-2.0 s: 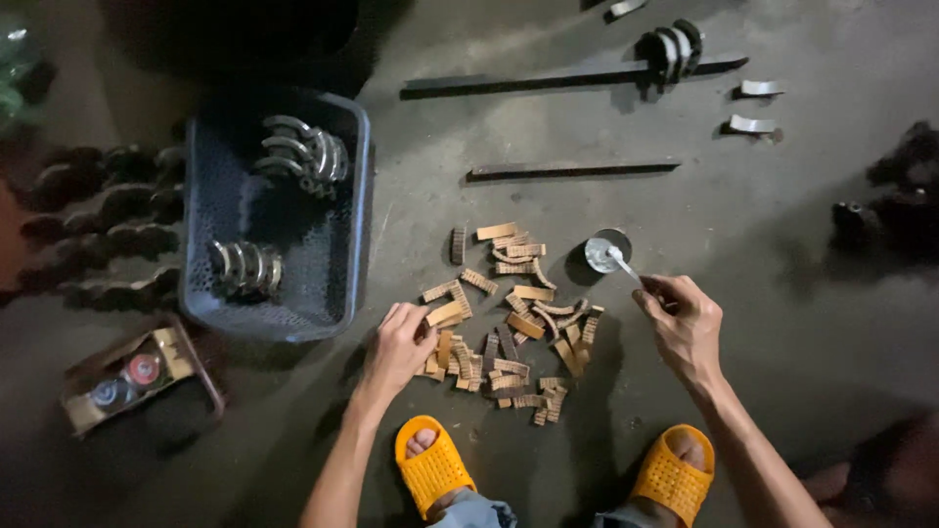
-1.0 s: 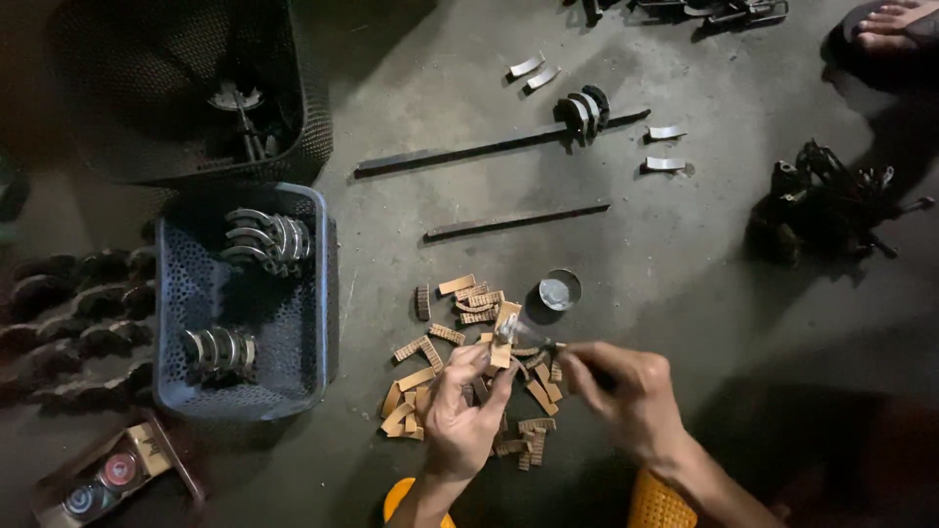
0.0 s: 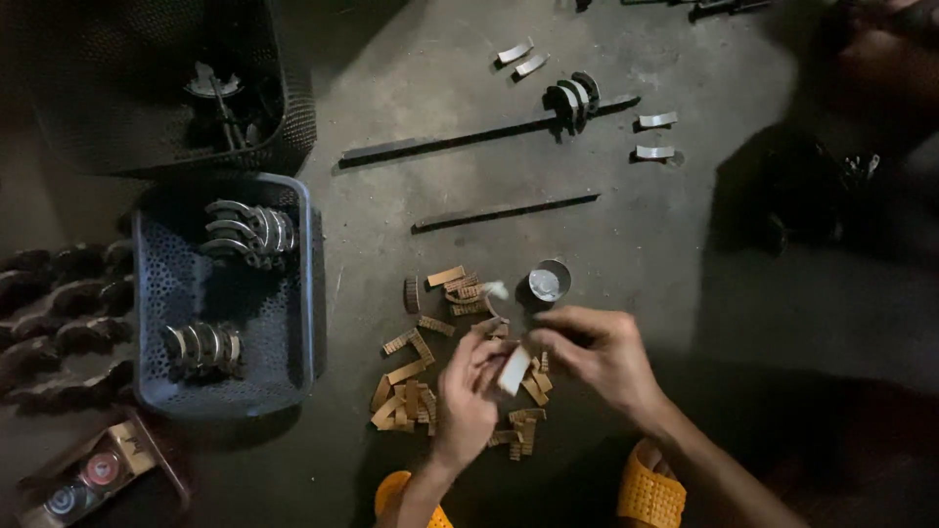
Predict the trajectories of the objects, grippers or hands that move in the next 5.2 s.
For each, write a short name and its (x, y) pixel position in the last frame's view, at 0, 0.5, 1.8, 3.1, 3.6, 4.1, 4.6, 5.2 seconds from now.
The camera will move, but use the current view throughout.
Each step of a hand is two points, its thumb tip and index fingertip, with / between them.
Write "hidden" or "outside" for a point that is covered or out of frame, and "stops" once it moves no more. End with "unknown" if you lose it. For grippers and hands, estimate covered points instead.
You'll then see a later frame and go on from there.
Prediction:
metal glue spatula: (514, 305) (560, 304) (571, 357) (566, 306) (547, 342) (551, 326) (566, 309) (604, 295)
curved tan brake lining: (514, 370) (500, 323) (464, 257) hidden (569, 42) stops
curved tan brake lining: hidden hidden hidden (407, 367) (417, 374) (467, 355) (494, 252) (529, 255)
left hand: (513, 372)/(496, 325) (499, 359)/(475, 346) (446, 293)/(434, 276) (398, 342)/(387, 346) (430, 394)/(416, 386) (458, 364)/(450, 342) (461, 328)/(458, 320) (513, 270)/(514, 240)
right hand: (539, 345)/(531, 324) (576, 333)/(565, 326) (587, 384)/(588, 369) (579, 330)/(582, 318) (560, 361)/(561, 352) (567, 343)/(569, 328) (583, 330)/(571, 339) (615, 319)/(605, 317)

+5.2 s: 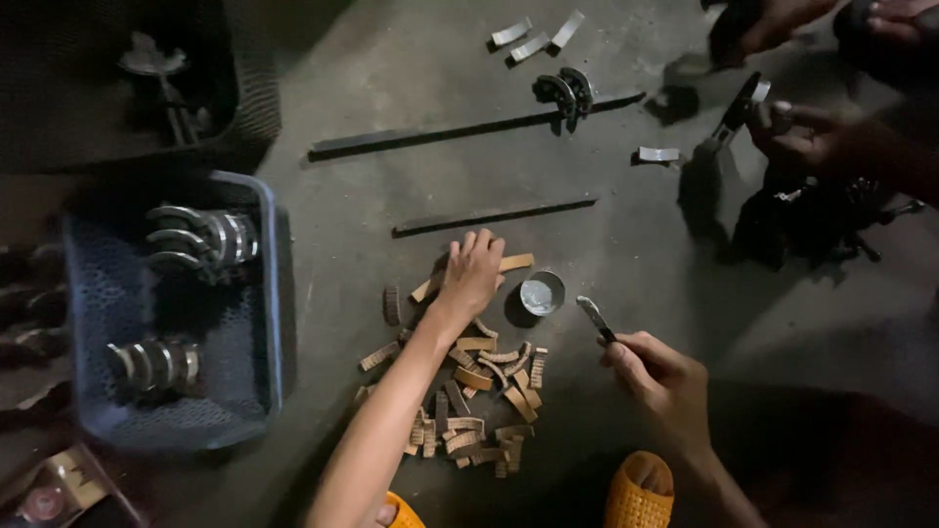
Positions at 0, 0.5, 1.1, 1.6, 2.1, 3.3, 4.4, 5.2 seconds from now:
metal glue spatula: (599, 323) (583, 316) (528, 368) (539, 365) (579, 315) (516, 363) (562, 348) (566, 370)
curved tan brake lining: (515, 263) (497, 259) (481, 354) (498, 361) (503, 370) (494, 362) (493, 303) (656, 131)
left hand: (497, 278)/(500, 247) (492, 277)/(485, 254) (498, 392)/(464, 381) (509, 395)/(477, 388) (500, 394)/(480, 380) (495, 394)/(474, 380) (478, 328)/(464, 311) (597, 162)/(599, 163)
right hand: (610, 350)/(599, 346) (596, 345)/(586, 340) (550, 389)/(536, 400) (564, 390)/(558, 381) (599, 342)/(595, 330) (536, 385)/(523, 388) (582, 382)/(579, 369) (578, 396)/(577, 378)

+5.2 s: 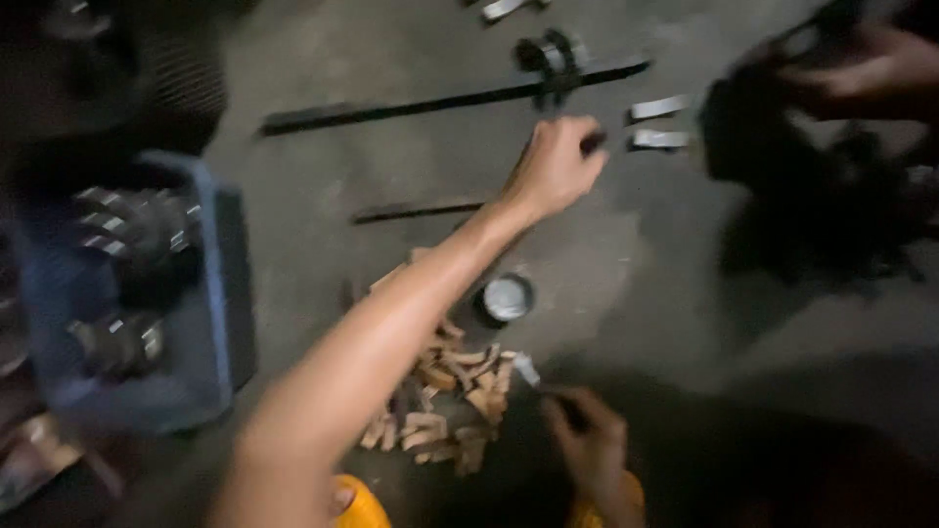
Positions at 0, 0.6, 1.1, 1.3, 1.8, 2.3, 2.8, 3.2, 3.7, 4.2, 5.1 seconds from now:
metal glue spatula: (538, 383) (516, 378) (517, 381) (510, 384) (492, 401) (478, 409) (485, 403) (510, 392) (547, 365) (479, 363) (501, 394)
curved tan brake lining: hidden hidden hidden (363, 428) (396, 403) (413, 425) (427, 429) (435, 441) (420, 416) (461, 427) (427, 402)
curved tan brake lining: hidden (336, 405) (390, 368) stops
left hand: (598, 155)/(600, 155) (353, 408)/(326, 376) (353, 406)/(349, 390) (369, 431)/(366, 419) (380, 430)/(366, 399) (419, 469)/(382, 462) (431, 470)/(397, 467) (412, 437)/(416, 402) (406, 441)/(393, 399) (465, 454)/(427, 403) (424, 436)/(397, 431)
right hand: (547, 412)/(548, 393) (525, 404)/(531, 387) (528, 410)/(532, 392) (521, 405)/(522, 393) (510, 441)/(500, 433) (495, 434)/(487, 427) (497, 434)/(495, 418) (521, 441)/(512, 412) (564, 403)/(560, 382) (491, 416)/(486, 387) (520, 427)/(513, 412)

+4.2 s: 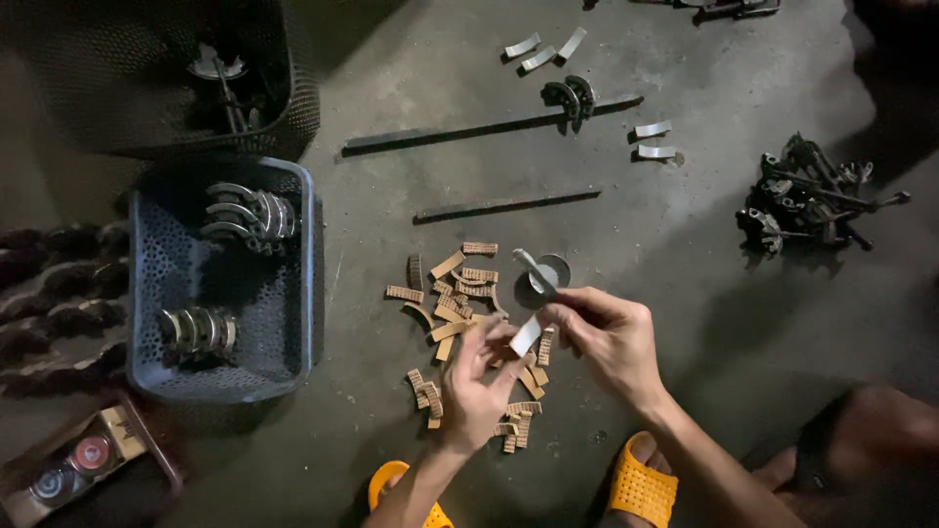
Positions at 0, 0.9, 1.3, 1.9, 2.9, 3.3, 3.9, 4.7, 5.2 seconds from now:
metal glue spatula: (540, 277) (555, 309) (551, 314) (552, 374) (567, 290) (571, 290) (566, 318) (573, 312) (571, 301)
small metal cup of glue: (550, 274) (550, 274) (550, 274) (550, 274) (549, 287) (551, 292) (545, 312) (536, 292) (536, 293)
curved tan brake lining: (528, 333) (502, 310) (514, 321) (448, 124) (480, 73) stops
left hand: (530, 360)/(500, 318) (499, 344)/(481, 333) (513, 353)/(496, 340) (450, 129)/(441, 124) (541, 314)/(542, 251) (545, 310)/(546, 260) (552, 320)/(542, 292) (546, 311)/(519, 258) (314, 374)/(292, 352)
right hand: (552, 316)/(546, 296) (573, 331)/(565, 323) (562, 330)/(558, 321) (567, 392)/(560, 393) (586, 294)/(588, 306) (597, 294)/(602, 306) (589, 337)/(586, 337) (580, 333)/(580, 327) (576, 318)/(590, 304)

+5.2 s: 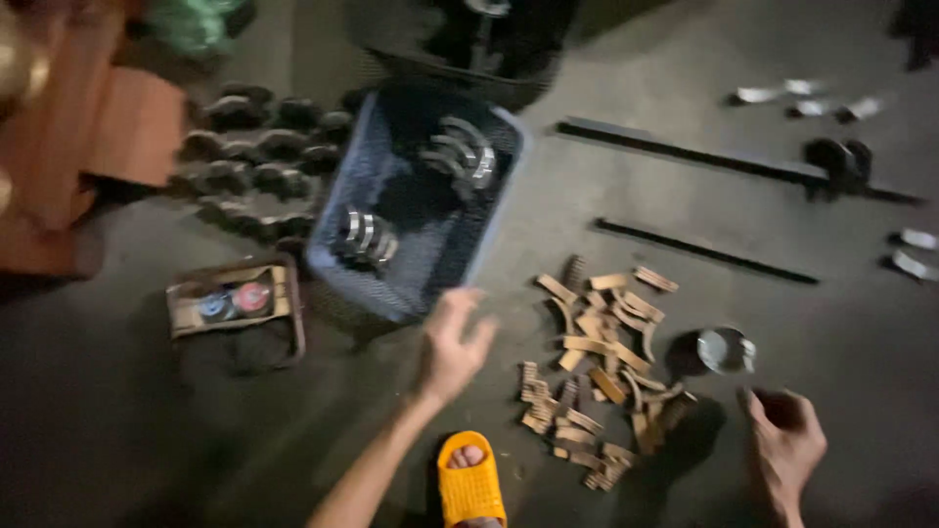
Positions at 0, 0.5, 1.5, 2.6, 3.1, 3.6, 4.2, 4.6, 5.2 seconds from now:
metal glue spatula: (748, 375) (723, 393) (796, 438) (736, 481) (749, 465) (765, 470) (785, 392) (679, 443) (668, 449)
curved metal brake shoe: (442, 158) (426, 178) (658, 368) (730, 428) (747, 457) (753, 491) (751, 425) (796, 167) (847, 156)
left hand: (488, 324)/(481, 296) (378, 161)/(389, 165) (640, 435)/(646, 421) (699, 495)/(708, 462) (695, 510)/(703, 480) (678, 518)/(688, 495) (684, 466)/(696, 456) (768, 202)/(758, 193) (807, 196)/(816, 176)
right hand: (747, 397)/(771, 391) (726, 422)/(753, 406) (812, 468)/(782, 467) (779, 518)/(784, 521) (791, 510)/(793, 515) (791, 505)/(777, 517) (794, 438)/(808, 410) (688, 482)/(689, 462) (677, 478)/(674, 465)

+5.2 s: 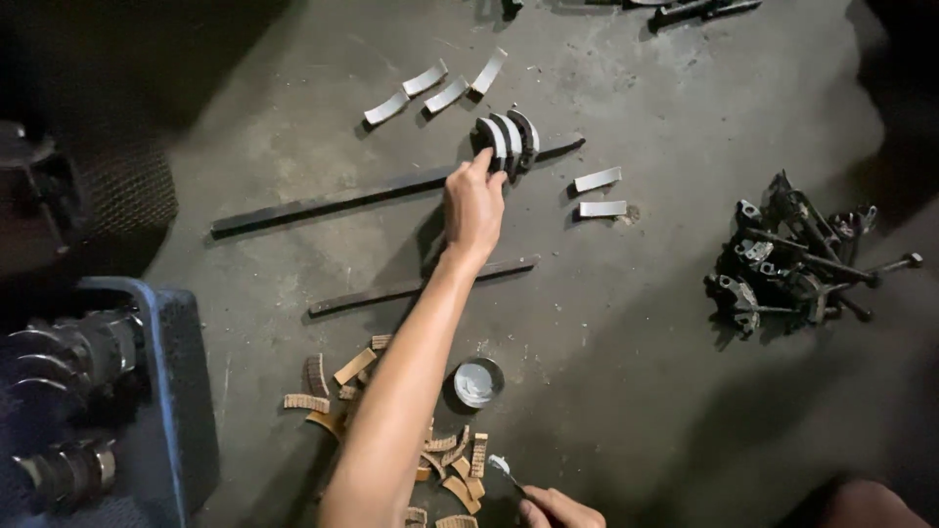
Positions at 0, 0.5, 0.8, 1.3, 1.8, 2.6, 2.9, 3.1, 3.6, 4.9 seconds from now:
metal glue spatula: (512, 480) (505, 417) (520, 416) (514, 429) outside outside outside outside outside (507, 488)
curved metal brake shoe: (491, 141) (481, 159) stops
curved metal brake shoe: (44, 386) (44, 386) (44, 386) (129, 332) outside outside outside outside outside (419, 205)
left hand: (498, 179)/(494, 157) (318, 515)/(317, 493) outside (92, 367)/(97, 359) outside outside outside outside outside (418, 248)/(415, 227)
right hand: (529, 507)/(522, 495) (519, 452)/(518, 429) (536, 452)/(537, 437) (524, 473)/(530, 455) outside outside outside outside outside outside/(514, 509)

